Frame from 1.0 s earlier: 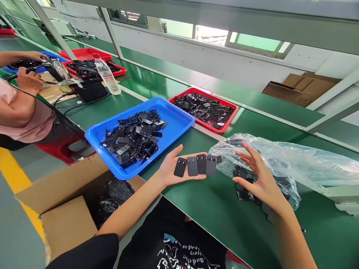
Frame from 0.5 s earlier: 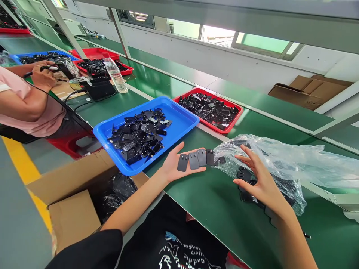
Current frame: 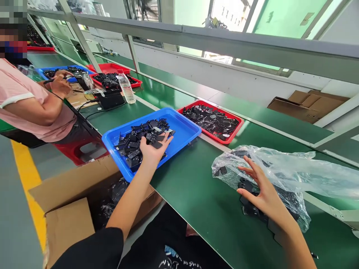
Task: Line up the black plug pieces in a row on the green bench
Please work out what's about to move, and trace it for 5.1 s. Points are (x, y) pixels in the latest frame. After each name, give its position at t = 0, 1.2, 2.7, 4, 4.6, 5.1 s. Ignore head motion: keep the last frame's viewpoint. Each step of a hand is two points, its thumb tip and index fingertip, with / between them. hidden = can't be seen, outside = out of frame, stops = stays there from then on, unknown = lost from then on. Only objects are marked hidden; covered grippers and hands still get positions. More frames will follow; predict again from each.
left hand: (146, 138)/(164, 135) (177, 130)/(172, 129) (191, 192)/(192, 175) (203, 215)/(206, 191) (199, 200)/(204, 184) (200, 201)/(206, 190)
right hand: (239, 186)/(247, 159) (267, 217)/(268, 201) (222, 197)/(219, 187) (242, 206)/(248, 200) (249, 205)/(248, 197) (216, 202)/(211, 202)

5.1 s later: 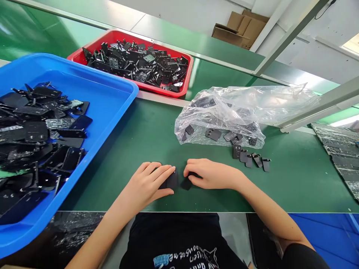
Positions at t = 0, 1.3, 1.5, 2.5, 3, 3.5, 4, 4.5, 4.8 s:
black plug piece: (266, 165) (266, 165) (266, 165) (266, 165) (266, 165) (266, 165) (266, 165) (263, 164) (232, 182)
left hand: (172, 187)/(174, 171) (197, 188)/(191, 175) (201, 187)/(197, 177) (210, 191)/(206, 171) (237, 209)/(238, 188) (221, 200)/(220, 185) (220, 214)/(218, 195) (230, 211)/(230, 192) (227, 212)/(228, 195)
right hand: (191, 178)/(185, 181) (201, 196)/(196, 178) (207, 197)/(201, 177) (242, 165)/(245, 151) (242, 199)/(243, 181) (221, 215)/(222, 195) (221, 207)/(219, 188) (260, 181)/(259, 168) (232, 208)/(232, 189)

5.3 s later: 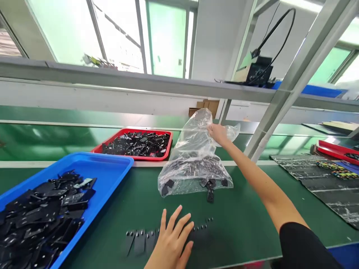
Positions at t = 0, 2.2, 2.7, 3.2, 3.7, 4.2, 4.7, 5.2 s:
pile of black plug pieces: hidden (204, 194) (204, 194) (204, 194) (206, 188) (204, 178) (205, 174) (205, 174)
black plug piece: hidden hidden hidden hidden hidden hidden (206, 201) (235, 210)

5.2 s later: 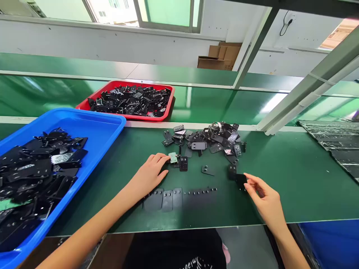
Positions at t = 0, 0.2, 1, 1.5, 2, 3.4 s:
black plug piece: (240, 179) (232, 194) (230, 201) hidden hidden hidden
left hand: (167, 169)/(172, 159) (164, 166)/(167, 159) (181, 196)/(186, 200) (232, 192)/(239, 204) (237, 204)/(236, 184) (258, 195)/(254, 193)
right hand: (245, 185)/(241, 178) (236, 193)/(233, 186) (226, 198)/(228, 190) (255, 184)/(255, 180) (251, 190)/(242, 184) (283, 204)/(266, 200)

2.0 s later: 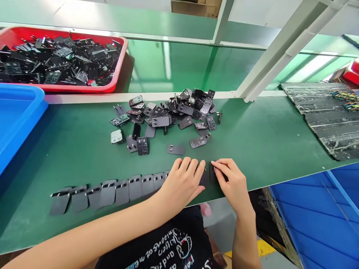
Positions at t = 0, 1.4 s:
left hand: (203, 185)/(203, 164) (225, 171)/(221, 170)
right hand: (218, 169)/(209, 164) (249, 177)/(233, 175)

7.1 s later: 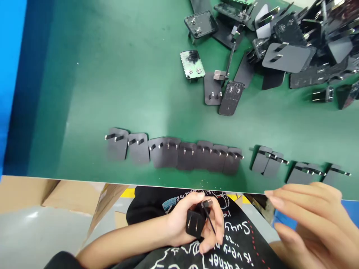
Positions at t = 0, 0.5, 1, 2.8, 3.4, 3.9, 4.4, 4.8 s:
black plug piece: (117, 144) (117, 144) (117, 144) (117, 144) (117, 144) (117, 144) (117, 144) (171, 152)
stack of black plug pieces: (197, 221) (185, 221) (167, 225) (126, 236) (90, 238) hidden hidden hidden
left hand: (203, 192)/(218, 224) (193, 206)/(208, 222) (167, 196)/(189, 210) (119, 223)/(140, 213) (84, 226)/(100, 210) unknown
right hand: (277, 217)/(263, 204) (193, 176)/(193, 150) (167, 247)/(173, 205) (127, 257)/(136, 235) (158, 200)/(161, 178) unknown

